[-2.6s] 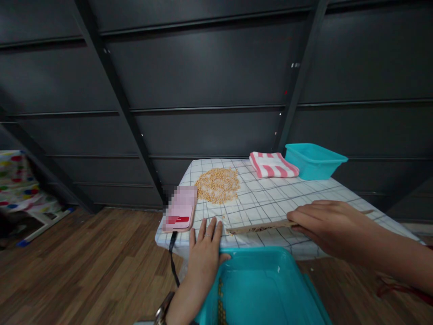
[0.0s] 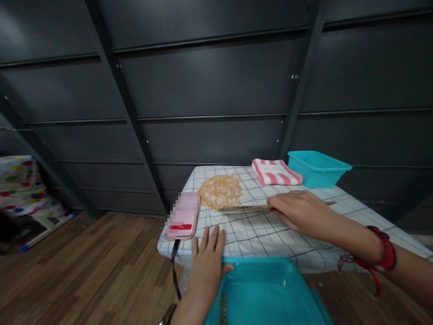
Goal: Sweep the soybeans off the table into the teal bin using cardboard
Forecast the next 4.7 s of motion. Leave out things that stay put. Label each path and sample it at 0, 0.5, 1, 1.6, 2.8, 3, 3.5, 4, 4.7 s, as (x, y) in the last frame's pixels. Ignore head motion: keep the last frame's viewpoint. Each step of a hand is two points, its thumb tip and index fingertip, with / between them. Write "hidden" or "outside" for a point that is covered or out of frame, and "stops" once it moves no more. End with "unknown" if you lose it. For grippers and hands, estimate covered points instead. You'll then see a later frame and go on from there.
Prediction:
brown cardboard piece: (267, 209) (264, 211) (267, 216) (297, 248) (259, 193) (257, 193) (263, 198) (262, 204) (267, 210)
right hand: (276, 207)/(275, 212) (283, 208)/(275, 215) (290, 211)/(275, 220) (324, 236)/(321, 257) (267, 192)/(269, 194) (264, 191)/(265, 193) (272, 195)/(272, 199) (273, 200)/(271, 205) (278, 207)/(276, 213)

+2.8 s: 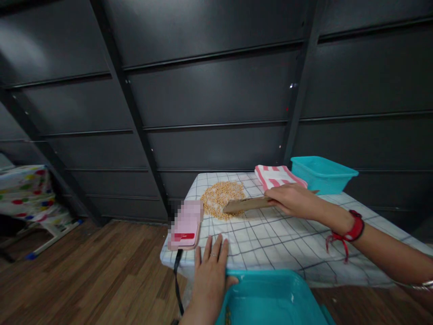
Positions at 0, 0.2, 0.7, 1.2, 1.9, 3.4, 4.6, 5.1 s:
brown cardboard piece: (261, 202) (259, 202) (265, 207) (265, 213) (269, 220) (285, 238) (293, 233) (300, 242)
right hand: (269, 201)/(271, 202) (267, 200)/(267, 202) (274, 204)/(275, 208) (276, 210)/(274, 215) (281, 217)/(279, 223) (315, 235)/(301, 245) (320, 230)/(309, 238) (328, 236)/(315, 247)

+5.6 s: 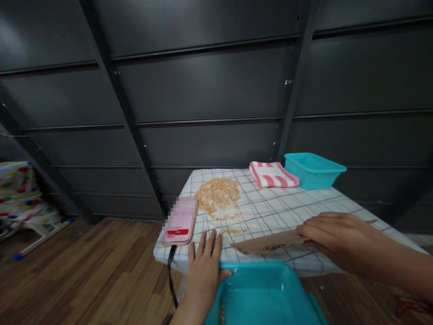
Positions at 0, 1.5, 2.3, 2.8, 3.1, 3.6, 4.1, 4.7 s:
brown cardboard piece: (290, 238) (294, 250) (299, 239) (285, 224) (273, 223) (270, 225) (277, 232) (281, 236)
right hand: (320, 232)/(308, 244) (329, 249)/(318, 265) (321, 232)/(315, 248) (302, 221)/(298, 229) (292, 221)/(284, 229) (283, 222)/(280, 229) (296, 225)/(290, 236) (304, 230)/(297, 243)

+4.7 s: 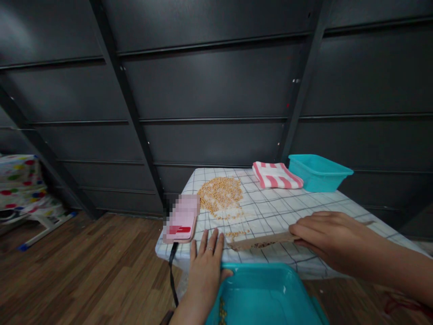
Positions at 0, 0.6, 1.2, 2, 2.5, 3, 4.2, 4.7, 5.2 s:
brown cardboard piece: (286, 237) (286, 237) (285, 239) (290, 258) (285, 233) hidden (267, 209) (257, 210) (261, 201)
left hand: (223, 266)/(223, 234) (223, 266)/(223, 234) (224, 266)/(222, 233) (215, 263)/(222, 234) (225, 266)/(222, 234) stops
right hand: (311, 232)/(303, 246) (315, 233)/(304, 246) (316, 234)/(303, 248) (327, 257)/(310, 266) (325, 232)/(301, 240) unknown

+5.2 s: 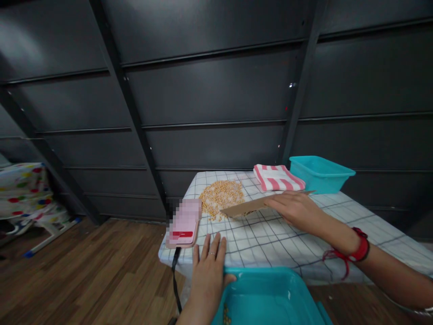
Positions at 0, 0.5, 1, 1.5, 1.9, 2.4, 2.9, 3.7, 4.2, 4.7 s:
brown cardboard piece: (261, 204) (258, 208) (260, 211) (264, 215) (270, 217) (274, 223) (292, 221) (288, 218) (277, 208) (271, 218)
right hand: (280, 202)/(267, 206) (275, 208)/(264, 211) (276, 211)/(265, 213) (284, 213)/(271, 217) (294, 214)/(278, 218) (298, 220)/(283, 226) (326, 218)/(301, 222) (317, 216)/(296, 220) (299, 206)/(284, 210) (293, 214)/(278, 219)

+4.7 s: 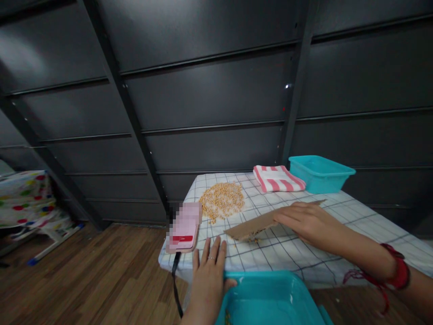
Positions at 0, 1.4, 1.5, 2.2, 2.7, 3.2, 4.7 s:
brown cardboard piece: (269, 220) (302, 235) (305, 231) (323, 233) (299, 220) (292, 219) (281, 226)
right hand: (291, 216)/(276, 221) (346, 231)/(314, 238) (347, 231)/(313, 233) (378, 233)/(336, 237) (325, 217)/(306, 221) (319, 216)/(302, 220) (304, 226)/(286, 229)

